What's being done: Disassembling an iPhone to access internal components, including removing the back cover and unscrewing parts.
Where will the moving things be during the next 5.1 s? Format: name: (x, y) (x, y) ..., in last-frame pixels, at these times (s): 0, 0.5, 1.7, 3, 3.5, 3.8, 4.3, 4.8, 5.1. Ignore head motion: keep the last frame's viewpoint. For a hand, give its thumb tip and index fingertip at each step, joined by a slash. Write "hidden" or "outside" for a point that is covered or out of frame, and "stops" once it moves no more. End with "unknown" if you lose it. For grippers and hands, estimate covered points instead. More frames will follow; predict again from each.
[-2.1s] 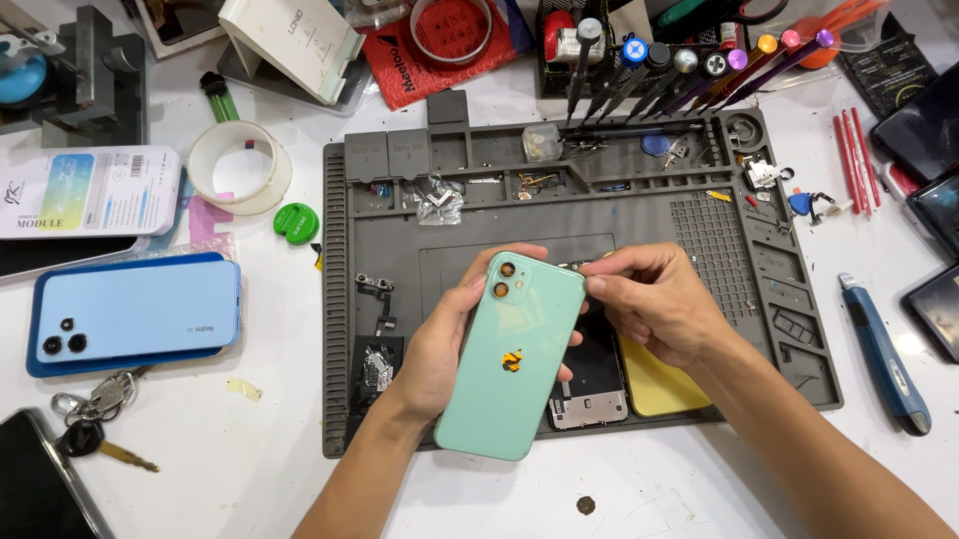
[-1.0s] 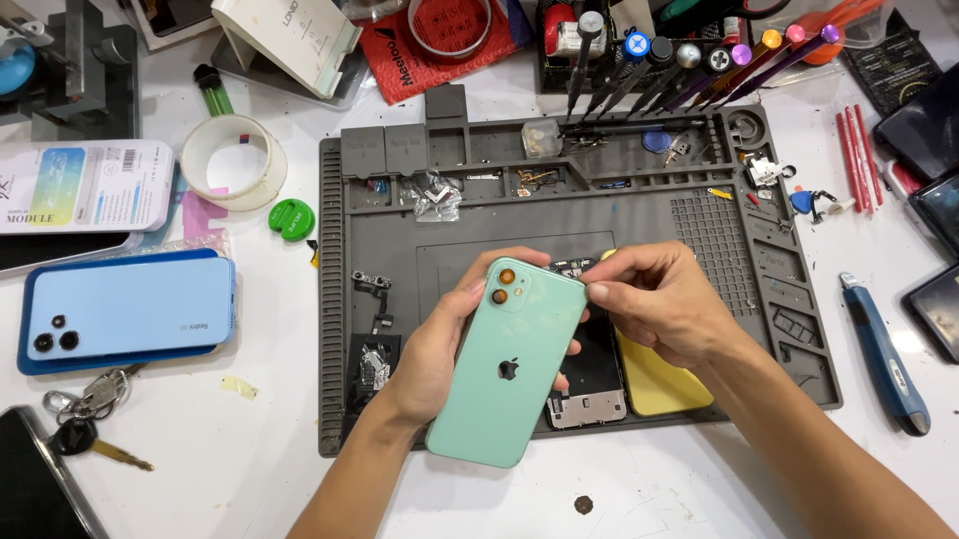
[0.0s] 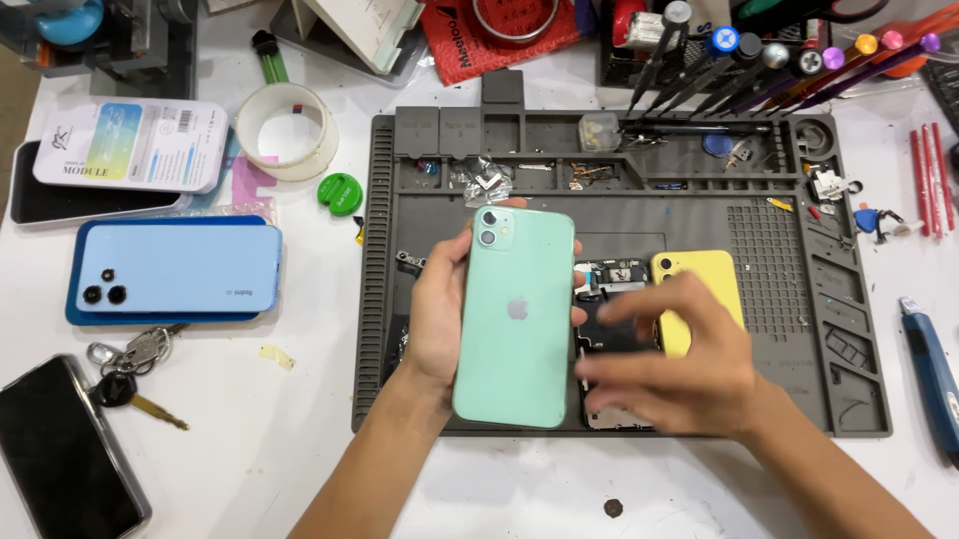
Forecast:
mint green iPhone housing: (515, 317) (523, 314) (567, 347) (570, 359) (570, 363) (569, 365) (566, 363) (565, 357) (577, 362)
left hand: (477, 231)/(529, 206) (482, 232)/(533, 203) (540, 270)/(589, 243) (553, 285)/(604, 266) (562, 290)/(617, 271) (563, 289)/(612, 272) (548, 272)/(602, 259) (547, 278)/(598, 256) (563, 302)/(609, 267)
right hand: (590, 396)/(585, 365) (570, 415)/(570, 404) (609, 393)/(602, 275) (581, 358)/(591, 295) (582, 358)/(587, 292) (585, 363)/(605, 283) (658, 293)/(640, 267) (648, 287)/(648, 280) (645, 288)/(645, 277)

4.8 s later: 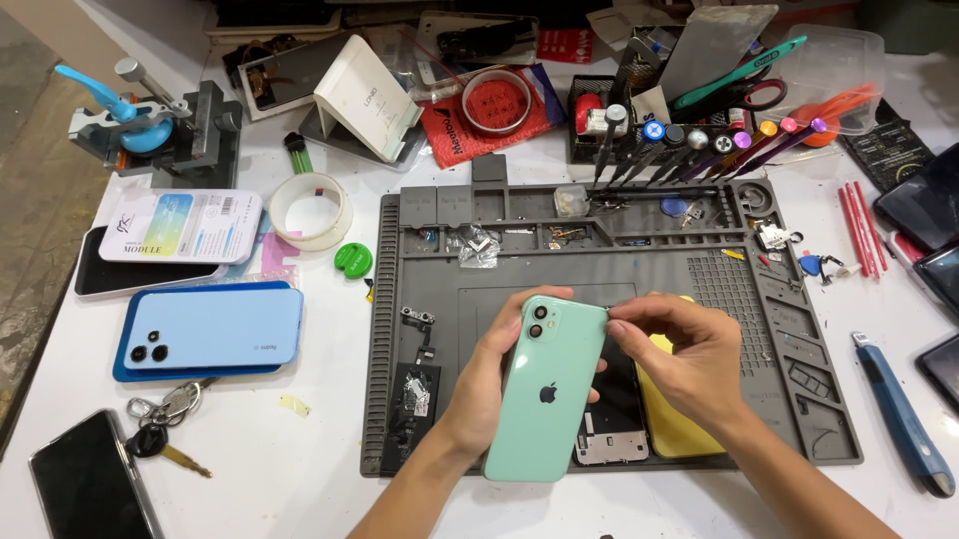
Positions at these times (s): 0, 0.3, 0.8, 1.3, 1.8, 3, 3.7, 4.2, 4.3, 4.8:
mint green iPhone housing: (545, 389) (554, 391) (576, 378) (579, 369) (576, 369) (533, 375) (535, 377) (535, 380) (536, 380) (548, 392)
left hand: (523, 319)/(566, 299) (533, 335)/(573, 307) (552, 374)/(587, 328) (553, 375)/(590, 327) (552, 375)/(585, 326) (483, 314)/(518, 284) (492, 313)/(529, 284) (493, 313)/(532, 285) (495, 310)/(532, 285) (518, 322)/(560, 300)
right hand: (614, 325)/(613, 319) (611, 325)/(610, 316) (617, 326)/(613, 331) (618, 322)/(616, 322) (611, 325)/(614, 328) (596, 330)/(564, 319) (595, 327)/(594, 298) (606, 325)/(567, 311) (604, 326)/(566, 313) (572, 343)/(601, 276)

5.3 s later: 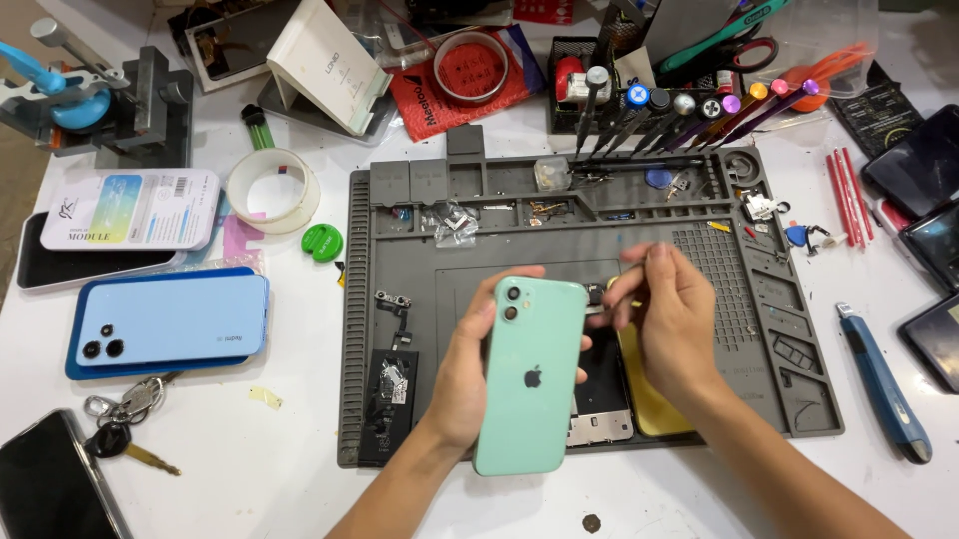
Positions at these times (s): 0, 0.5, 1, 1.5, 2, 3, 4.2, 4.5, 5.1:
mint green iPhone housing: (530, 374) (547, 380) (542, 370) (519, 327) (509, 334) (535, 321) (586, 417) (582, 415) (484, 353)
left hand: (497, 305)/(540, 278) (517, 313)/(564, 290) (499, 303)/(544, 278) (543, 326)/(466, 255) (459, 279)/(466, 240) (475, 295)/(487, 263) (551, 355)/(539, 377) (548, 353)/(541, 371) (459, 286)/(464, 291)
right hand: (655, 251)/(625, 260) (581, 308)/(567, 292) (585, 313)/(583, 279) (512, 415)/(527, 331) (547, 375)/(546, 297) (562, 351)/(574, 303) (591, 474)/(623, 467) (586, 468)/(623, 460) (636, 339)/(625, 302)

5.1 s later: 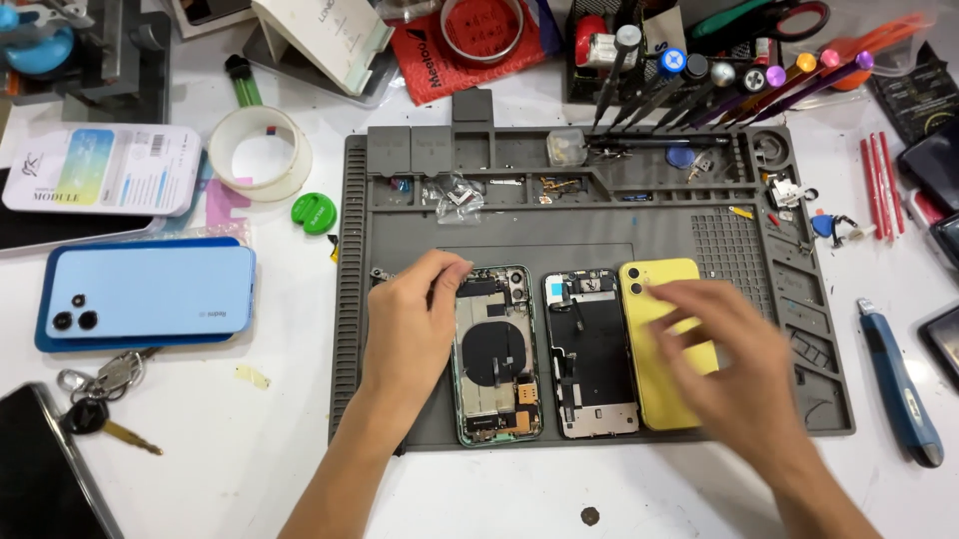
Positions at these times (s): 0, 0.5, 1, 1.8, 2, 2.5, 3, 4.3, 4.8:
mint green iPhone housing: (496, 356) (516, 368) (526, 405) stops
yellow iPhone: (668, 344) (668, 341) (667, 341) (546, 317) (529, 316) (538, 335) (566, 320) (549, 330) (532, 310)
left hand: (462, 268)/(467, 273) (493, 277)/(472, 267) (533, 312)/(484, 272) (546, 249)/(580, 271) (462, 238)/(581, 267) (446, 265)/(513, 249) (472, 270)/(539, 287) (469, 264)/(568, 279) (451, 249)/(564, 262)
right hand: (650, 333)/(641, 293) (630, 334)/(709, 248) (618, 333)/(703, 261) (605, 317)/(558, 258) (674, 210)/(673, 163) (601, 442)/(577, 386) (630, 366)/(618, 317) (602, 405)/(590, 351) (583, 394)/(560, 359)

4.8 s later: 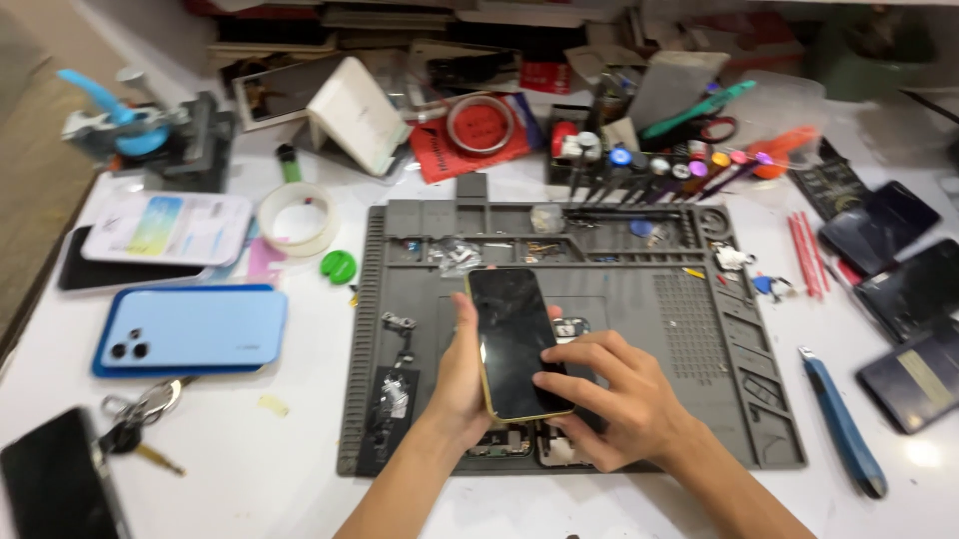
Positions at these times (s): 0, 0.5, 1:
left hand: (452, 292)/(545, 306) (449, 297)/(541, 300) (484, 305)/(558, 315)
right hand: (560, 410)/(541, 381) (553, 394)/(527, 371) (535, 423)/(521, 373)

